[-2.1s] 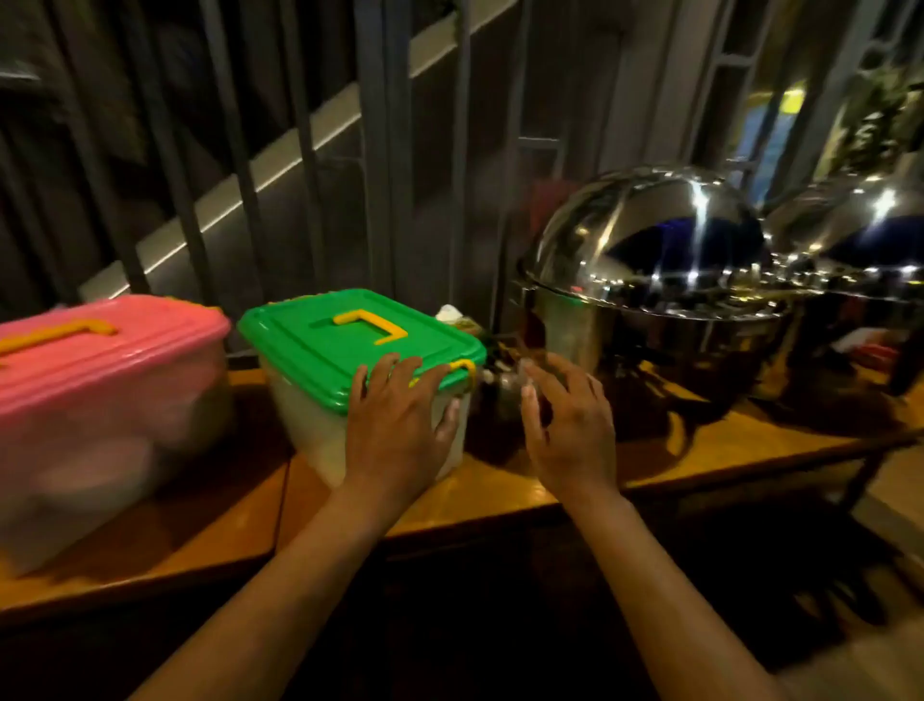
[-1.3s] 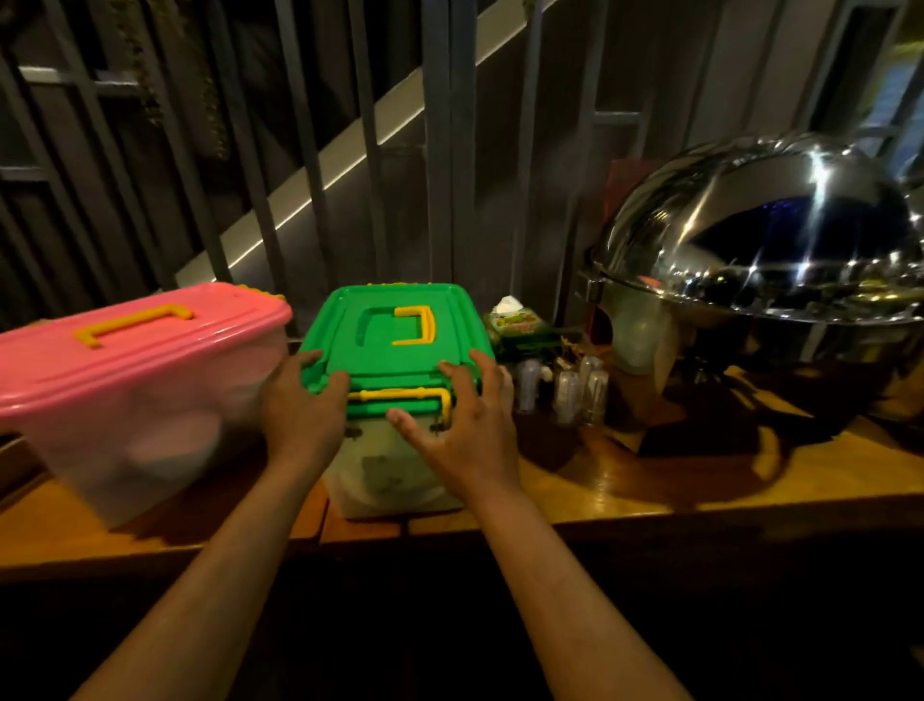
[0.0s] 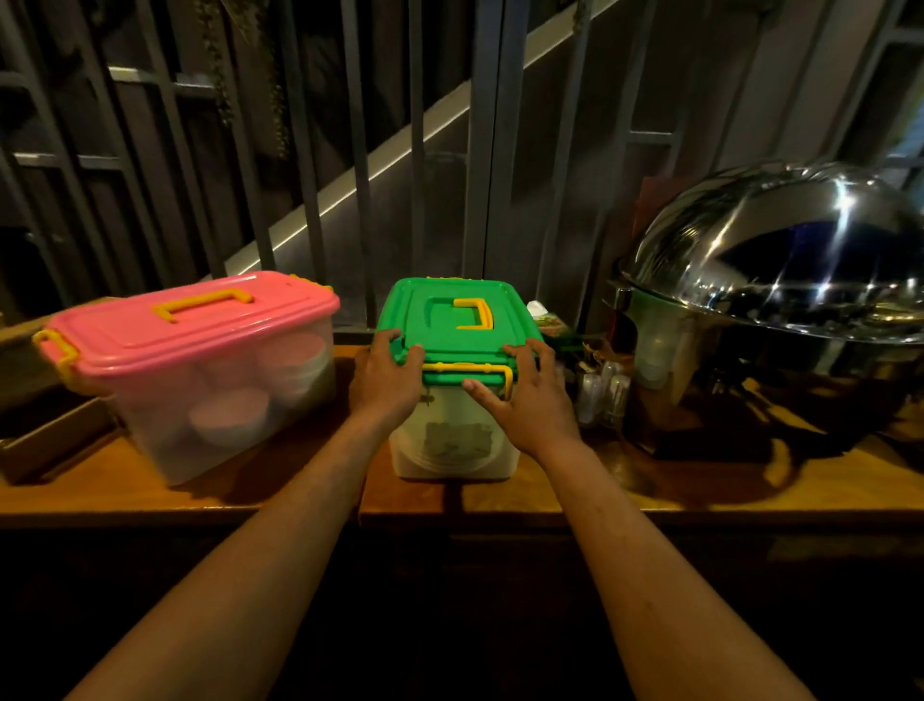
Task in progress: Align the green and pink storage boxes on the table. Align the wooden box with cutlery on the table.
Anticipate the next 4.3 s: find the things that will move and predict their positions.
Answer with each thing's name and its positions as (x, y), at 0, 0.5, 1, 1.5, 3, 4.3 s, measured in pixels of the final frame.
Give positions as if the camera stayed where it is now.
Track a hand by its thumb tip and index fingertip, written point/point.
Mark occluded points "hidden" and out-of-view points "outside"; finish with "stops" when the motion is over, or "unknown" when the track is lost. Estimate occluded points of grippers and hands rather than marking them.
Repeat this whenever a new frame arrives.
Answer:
green-lidded storage box: (456, 369) (211, 291) stops
pink-lidded storage box: (202, 369) (202, 369) (213, 362) (239, 373) (295, 368) (320, 368)
left hand: (414, 348)/(399, 333) (162, 379)/(168, 354) (36, 322)/(46, 302) (121, 330)/(113, 326) (165, 379)/(160, 348) outside
right hand: (469, 383)/(506, 349) (280, 399)/(297, 345) (54, 372)/(106, 345) (191, 380)/(216, 355) (263, 375)/(281, 343) outside

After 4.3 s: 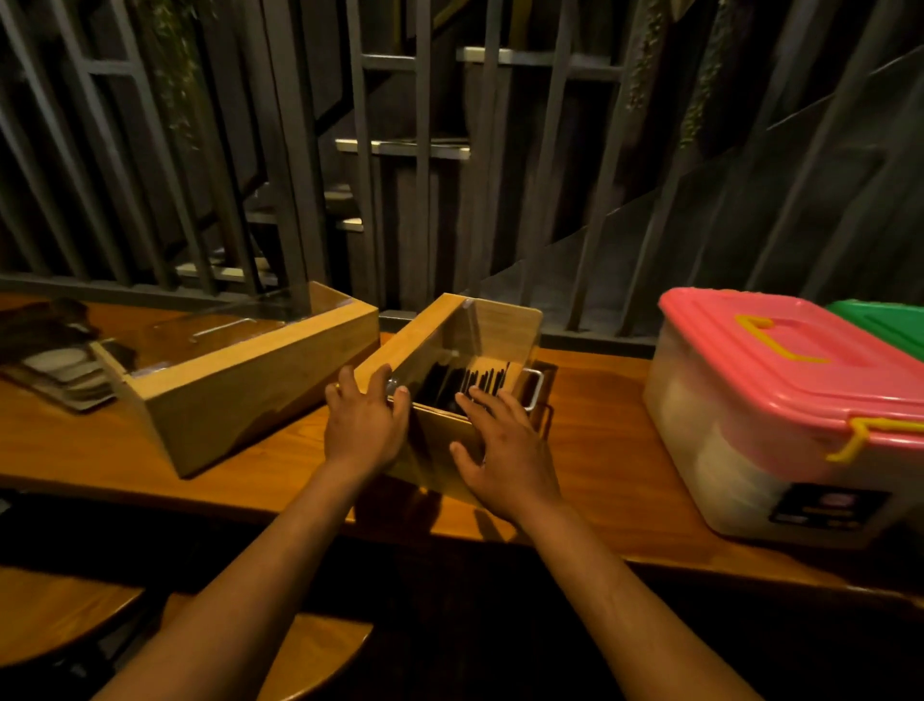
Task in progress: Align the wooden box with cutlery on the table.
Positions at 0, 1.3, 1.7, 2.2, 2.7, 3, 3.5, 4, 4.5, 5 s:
wooden box of chopsticks: (455, 390) (465, 378) (496, 387) (545, 399) stops
wooden box of metal ladles: (238, 376) (238, 376) (238, 376) (238, 376) (238, 376) (238, 376) (238, 376) (257, 367) stops
left hand: (399, 387)/(382, 366) (389, 358)/(368, 333) (410, 350)/(407, 339) (453, 357)/(446, 346) (454, 361)/(450, 357) (451, 362)/(449, 364) (282, 360)/(281, 347) (127, 353)/(146, 333) (140, 365)/(157, 342) (169, 381)/(192, 347)
right hand: (450, 438)/(458, 387) (511, 357)/(525, 342) (533, 394)/(568, 371) (585, 412)/(619, 385) (593, 417)/(627, 389) (592, 420)/(624, 389) (393, 386)/(417, 368) (104, 385)/(151, 349) (242, 397)/(263, 364) (201, 386)/(285, 348)

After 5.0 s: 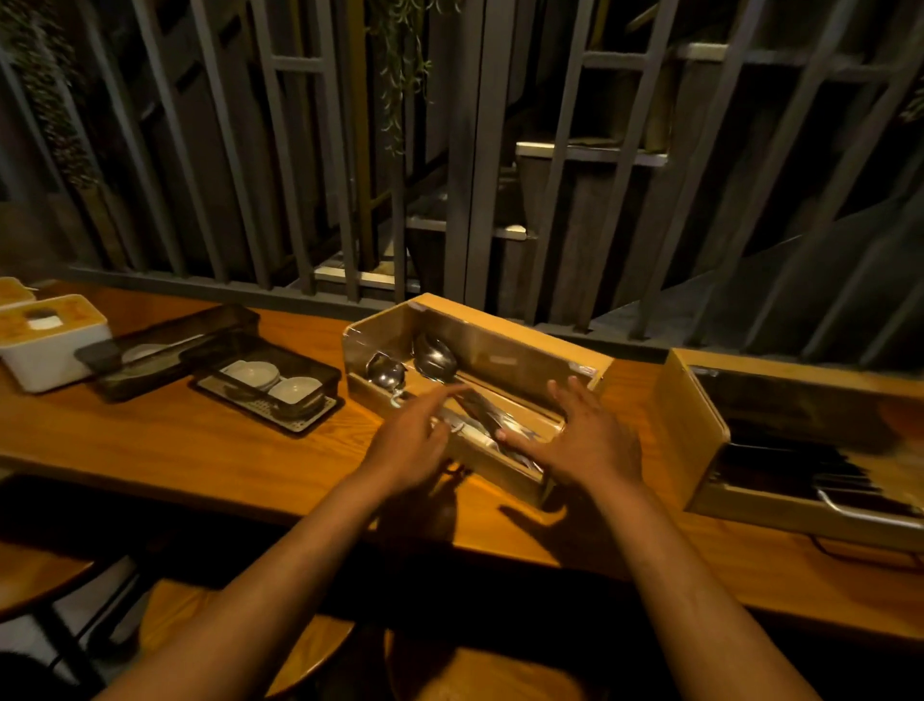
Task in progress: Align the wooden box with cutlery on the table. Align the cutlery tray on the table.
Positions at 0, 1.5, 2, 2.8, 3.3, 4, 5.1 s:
wooden box of metal ladles: (474, 390) (543, 404) (543, 403) (560, 408) stops
dark tray with small white dishes: (269, 386) (269, 386) (269, 386) (269, 386) (269, 386) (268, 384) (291, 386)
left hand: (446, 416)/(465, 379) (490, 381)/(435, 356) (492, 386)/(443, 354) (374, 462)/(359, 425) (119, 469)/(124, 429) (253, 384)/(235, 371) (226, 422)/(252, 381)
right hand: (498, 427)/(548, 381) (622, 425)/(673, 386) (629, 430)/(680, 391) (440, 437)/(447, 407) (212, 457)/(245, 424) (293, 383)/(322, 368) (308, 402)/(317, 362)

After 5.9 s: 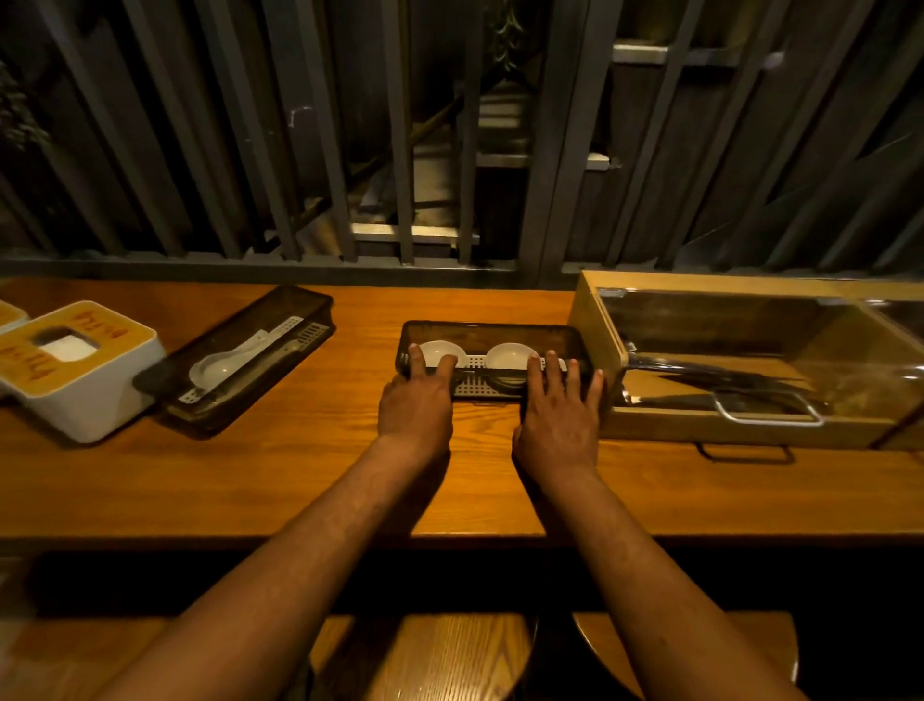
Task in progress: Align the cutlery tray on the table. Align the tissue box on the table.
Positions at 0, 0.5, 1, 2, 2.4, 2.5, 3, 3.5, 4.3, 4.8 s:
dark tray with white spoons: (238, 360) (238, 360) (246, 349) (285, 375) (290, 368) (295, 359) (311, 353) (307, 354) (314, 356) (314, 356)
white tissue box with yellow lid: (75, 369) (75, 369) (75, 369) (75, 369) (75, 369) (75, 369) (75, 369) (75, 369) (73, 367) (102, 363)
left hand: (441, 410)/(448, 354) (369, 402)/(363, 360) (234, 384)/(235, 352) (188, 360)/(213, 323) (235, 378)/(251, 331) (240, 380)/(253, 333) (231, 381)/(234, 328) (230, 391)/(237, 331) outside outside
right hand: (523, 412)/(538, 349) (459, 405)/(468, 353) (303, 421)/(308, 389) (240, 420)/(290, 373) (302, 402)/(310, 358) (321, 390)/(322, 351) (334, 410)/(335, 334) (334, 413)/(335, 335) (15, 403)/(36, 362) (42, 405)/(50, 367)

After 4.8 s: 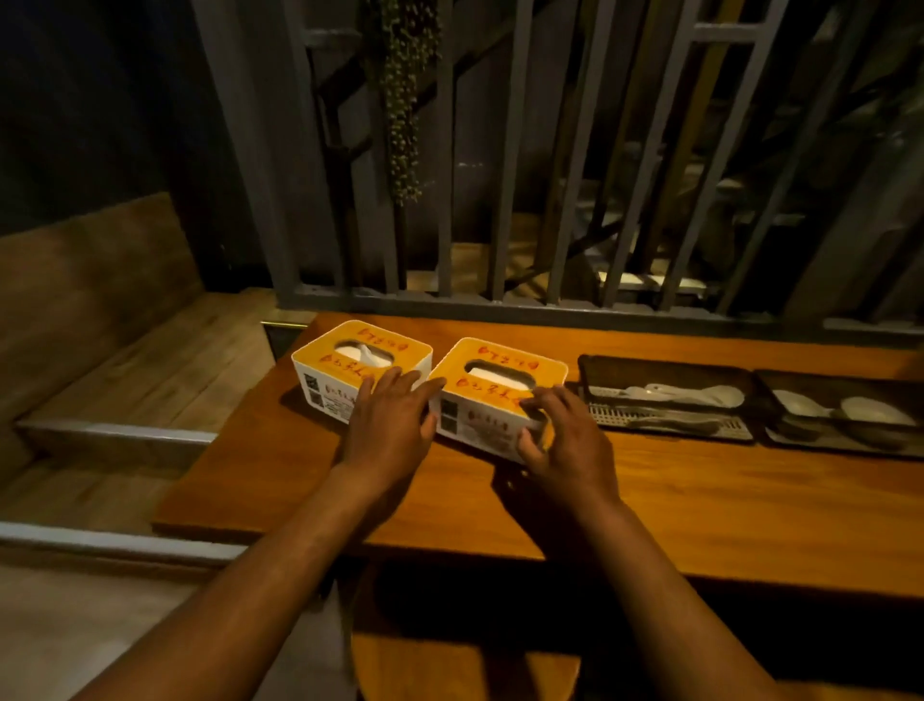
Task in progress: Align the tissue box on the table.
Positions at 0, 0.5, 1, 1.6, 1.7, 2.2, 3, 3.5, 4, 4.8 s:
white tissue box with yellow lid: (495, 395) (526, 376) (537, 375) (537, 375) (537, 375) (537, 375) (537, 375) (524, 373) (498, 319) (487, 296)
white tissue box with yellow lid: (358, 370) (358, 370) (370, 372) (378, 352) (384, 338) (405, 290) stops
left hand: (437, 409)/(441, 369) (489, 398)/(486, 357) (372, 382)/(375, 344) (349, 374)/(355, 333) (356, 364)/(361, 321) (382, 317)/(388, 272) (432, 337)/(442, 310) (523, 410)/(526, 360) (485, 347)/(491, 298) (504, 328)/(506, 287)
right hand: (520, 433)/(525, 399) (563, 410)/(570, 365) (427, 396)/(427, 365) (395, 379)/(403, 345) (402, 374)/(411, 333) (419, 331)/(430, 281) (454, 341)/(459, 314) (550, 420)/(552, 372) (506, 354)/(517, 306) (523, 338)/(523, 287)

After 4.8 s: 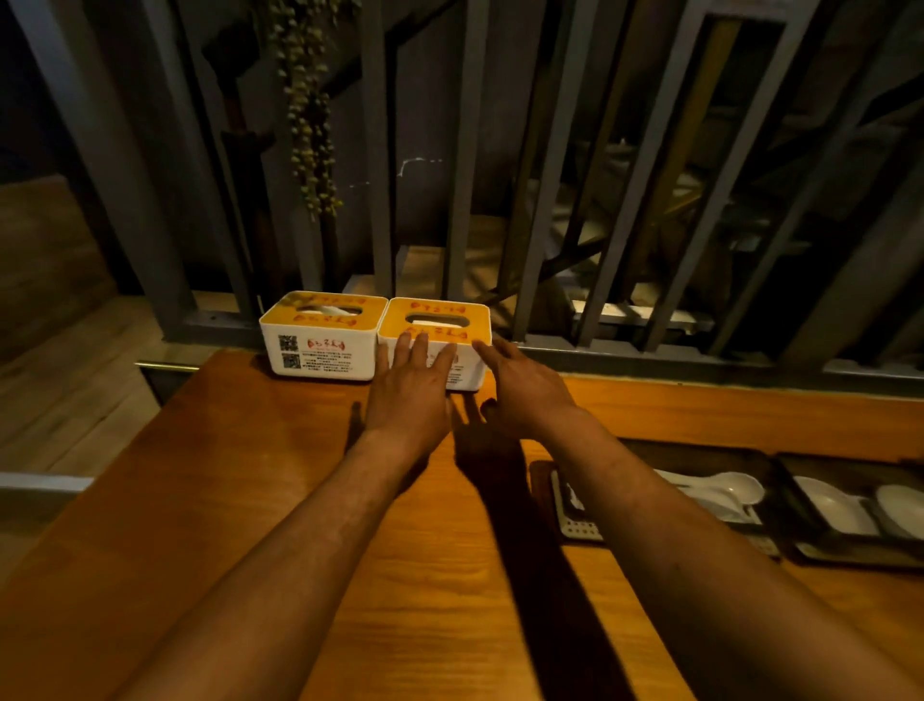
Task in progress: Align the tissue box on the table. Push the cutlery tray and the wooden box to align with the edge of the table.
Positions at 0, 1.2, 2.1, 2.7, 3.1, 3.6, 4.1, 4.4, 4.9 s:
dark tray with small white dishes: (855, 510) (855, 510) (855, 510) (855, 510) (839, 500) (811, 467) (725, 381) (713, 373) (820, 374)
dark tray with white spoons: (679, 496) (611, 422) (568, 357) stops
left hand: (455, 397)/(458, 340) (602, 458)/(599, 400) (550, 399)/(554, 336) (789, 463)/(780, 422) outside (872, 524)/(869, 461) (729, 423)/(733, 370) (702, 408)/(709, 356) (850, 404)/(835, 365)
right hand: (480, 413)/(481, 340) (660, 466)/(651, 402) (607, 398)/(599, 335) (776, 475)/(755, 430) outside outside/(908, 458) (778, 441)/(775, 368) (750, 425)/(753, 355) (844, 399)/(838, 336)

